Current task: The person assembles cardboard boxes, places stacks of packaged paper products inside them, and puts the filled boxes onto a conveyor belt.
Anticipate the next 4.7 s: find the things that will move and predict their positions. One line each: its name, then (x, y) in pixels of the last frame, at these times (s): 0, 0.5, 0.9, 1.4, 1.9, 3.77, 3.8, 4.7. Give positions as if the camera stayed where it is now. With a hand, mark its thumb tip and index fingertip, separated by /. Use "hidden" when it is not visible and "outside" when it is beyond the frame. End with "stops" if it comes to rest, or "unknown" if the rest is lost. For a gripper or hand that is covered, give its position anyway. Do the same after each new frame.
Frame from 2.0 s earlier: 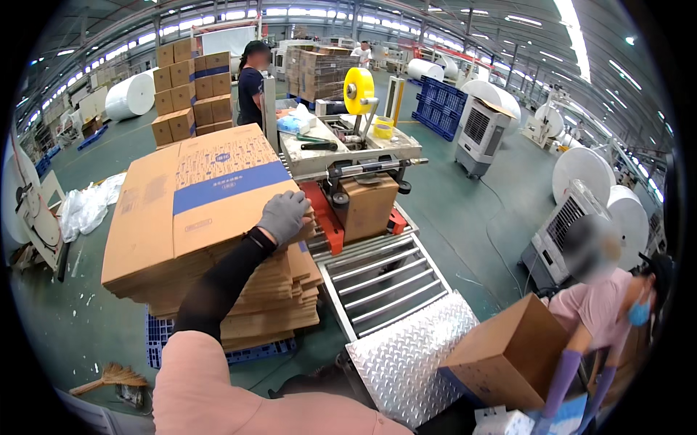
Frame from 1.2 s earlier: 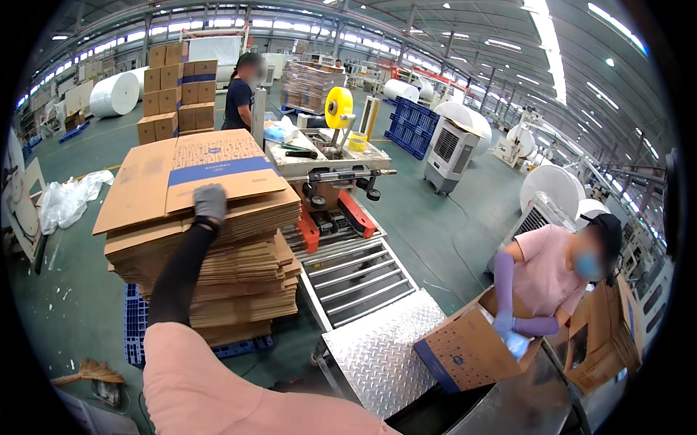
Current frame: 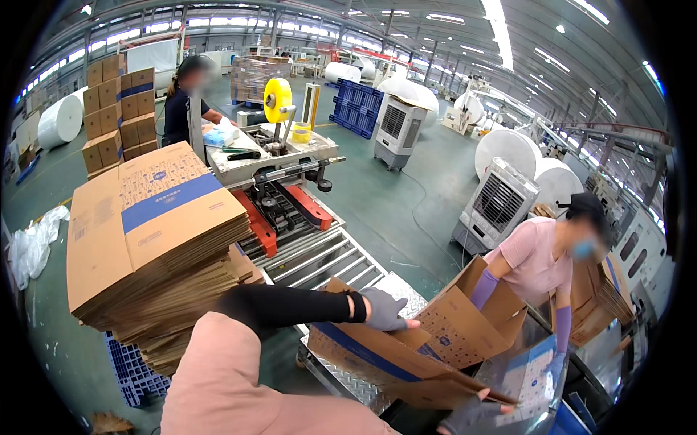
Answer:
brown cardboard box with blue stripe: (392, 359) (413, 372) (411, 381) (408, 370) (385, 329) (420, 371) (422, 370) (443, 372)
left hand: (409, 327)/(404, 301) (425, 369)/(420, 368) (483, 358)/(486, 346) (430, 332)/(426, 337) (375, 283)/(379, 267) (403, 327)/(413, 303) (404, 326)/(416, 305) (412, 334)/(420, 318)
right hand: (491, 385)/(513, 394) (424, 418)/(458, 394) (406, 412)/(409, 397) (433, 398)/(453, 388) (405, 394)/(395, 394) outside outside outside/(456, 434)

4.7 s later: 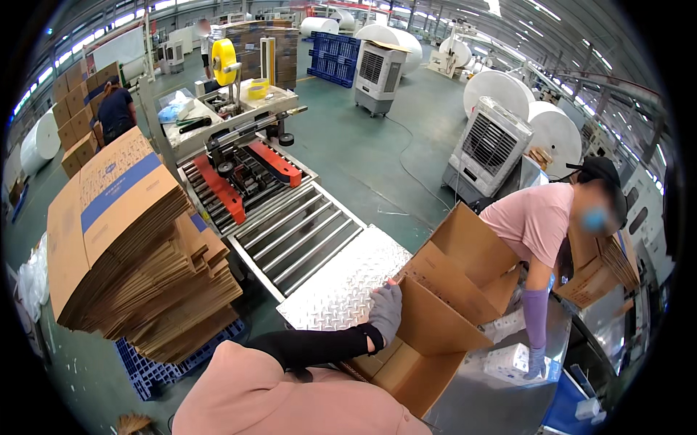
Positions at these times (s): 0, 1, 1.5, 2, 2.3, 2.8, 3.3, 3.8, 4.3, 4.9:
brown cardboard box with blue stripe: (419, 348) (421, 348) (421, 347) (420, 349) (420, 350) (418, 351) (414, 351) (395, 351) (382, 347) (399, 345)
left hand: (382, 303)/(390, 284) (394, 297)/(383, 282) (392, 295)/(381, 281) (392, 298)/(384, 282) (393, 298)/(384, 283) (390, 298)/(380, 286) (393, 296)/(382, 282) (380, 303)/(381, 291) (368, 305)/(379, 282) (381, 305)/(383, 288)
right hand: (420, 420)/(444, 412) (419, 424)/(440, 418) outside/(433, 434) outside/(435, 434) outside/(434, 434) outside outside outside (522, 408)/(536, 406) (552, 410)/(570, 398)

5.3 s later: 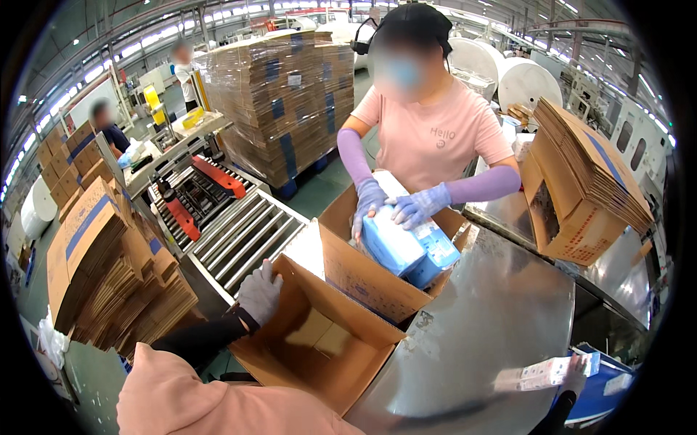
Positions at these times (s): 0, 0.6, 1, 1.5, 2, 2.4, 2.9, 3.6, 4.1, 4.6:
white and blue tissue pack: (558, 370) (521, 366) (452, 403) (442, 402) (445, 390) (448, 394) (294, 348) (297, 355) (301, 361) (305, 367)
white and blue tissue pack: hidden hidden hidden hidden (564, 361) (502, 355) (460, 416) (304, 337) (317, 344) (317, 344)
left hand: (281, 279)/(280, 269) (285, 286)/(286, 264) (420, 403)/(466, 379) (441, 413)/(469, 401) (420, 418)/(462, 400) (441, 406)/(461, 401) (309, 367)/(327, 343) (312, 370)/(318, 363) (291, 344)/(293, 334) (405, 367)/(435, 345)
right hand: (571, 382)/(581, 357) (520, 375)/(554, 355) (446, 409)/(479, 385) (483, 425)/(489, 422) (562, 373)/(577, 355) (499, 365)/(531, 342) (480, 423)/(503, 416) (320, 361)/(329, 338) (409, 378)/(429, 353) (489, 348)/(506, 332)

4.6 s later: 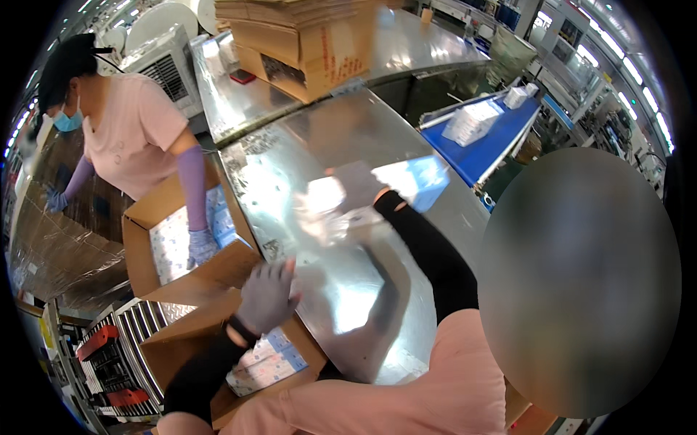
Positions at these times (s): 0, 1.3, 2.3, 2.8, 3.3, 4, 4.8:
white and blue tissue pack: (381, 187) (341, 348) (262, 383) (266, 378) (272, 379) (263, 383) (263, 383)
white and blue tissue pack: (472, 122) (421, 209) (248, 330) stops
white and blue tissue pack: (515, 97) (515, 97) (515, 97) (515, 97) (515, 97) (376, 177) (323, 256)
white and blue tissue pack: (530, 89) (530, 89) (530, 89) (530, 89) (530, 89) (530, 89) (403, 210)
left hand: (301, 299)/(293, 263) (349, 324)/(358, 305) (262, 401)/(257, 366) (256, 398)/(250, 358) (255, 397)/(253, 361) (306, 276)/(295, 226) (324, 261)/(328, 229)
right hand: (345, 207)/(342, 182) (427, 221)/(446, 202) (252, 332)/(244, 315) (437, 313)/(442, 313) (267, 341)/(263, 333) (336, 190)/(333, 168) (391, 212)/(408, 175)

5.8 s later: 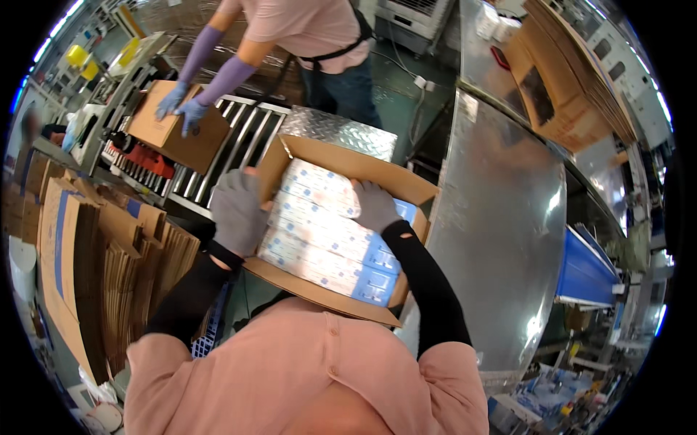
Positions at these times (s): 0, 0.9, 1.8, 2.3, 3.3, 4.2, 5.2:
brown cardboard box with blue stripe: (338, 231) (230, 170) (156, 124) (123, 137) (123, 137) hidden hidden
brown cardboard box with blue stripe: (60, 261) (60, 261) (60, 261) (60, 261) (64, 285) (296, 233) (349, 234)
white and blue tissue pack: (343, 196) (249, 157) hidden hidden hidden hidden hidden
left hand: (276, 205)/(274, 191) (240, 140)/(237, 136) (187, 115)/(182, 103) (167, 178)/(144, 153) (72, 294)/(61, 285) (219, 252)/(208, 243) (328, 237)/(325, 235)
right hand: (357, 220)/(358, 186) (275, 195)/(293, 165) (217, 123)/(240, 113) (238, 213)/(242, 205) (345, 285)/(344, 279) (404, 233)/(429, 214) (339, 366)/(343, 310)

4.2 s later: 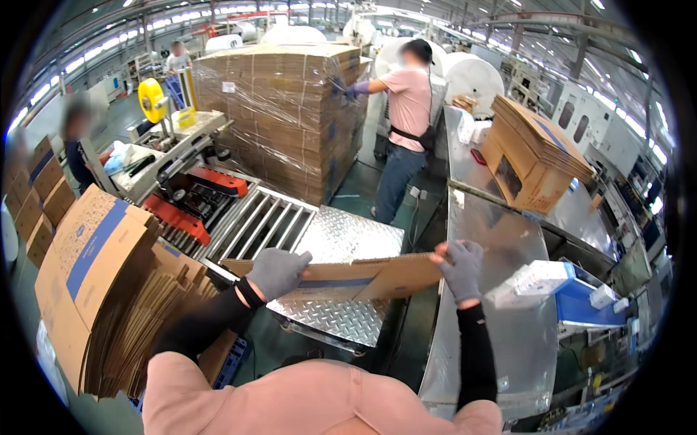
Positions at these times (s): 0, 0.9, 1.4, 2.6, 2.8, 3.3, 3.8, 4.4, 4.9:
brown cardboard box with blue stripe: (348, 277) (380, 289) (370, 306) (360, 302) (338, 298) (329, 297) (350, 296) stops
white and blue tissue pack: (541, 278) (541, 278) (541, 278) (541, 278) (541, 278) (541, 278) (541, 278) (482, 267) (389, 295)
white and blue tissue pack: (602, 296) (602, 296) (602, 296) (602, 296) (602, 296) (602, 296) (552, 253) (525, 298) (479, 196)
left hand: (305, 268)/(296, 260) (372, 281)/(369, 282) (356, 279)/(356, 250) (307, 246)/(309, 235) (290, 246)/(290, 234) (316, 246)/(319, 239) (386, 232)/(391, 202) (491, 248)/(483, 231) (367, 311)/(390, 286)
right hand: (434, 258)/(448, 244) (400, 356)/(395, 319) (441, 307)/(421, 298) (408, 321)/(440, 293) (405, 296)/(442, 266) (410, 313)/(409, 311) (530, 256)/(534, 247) (516, 296)/(528, 300) (443, 235)/(460, 208)

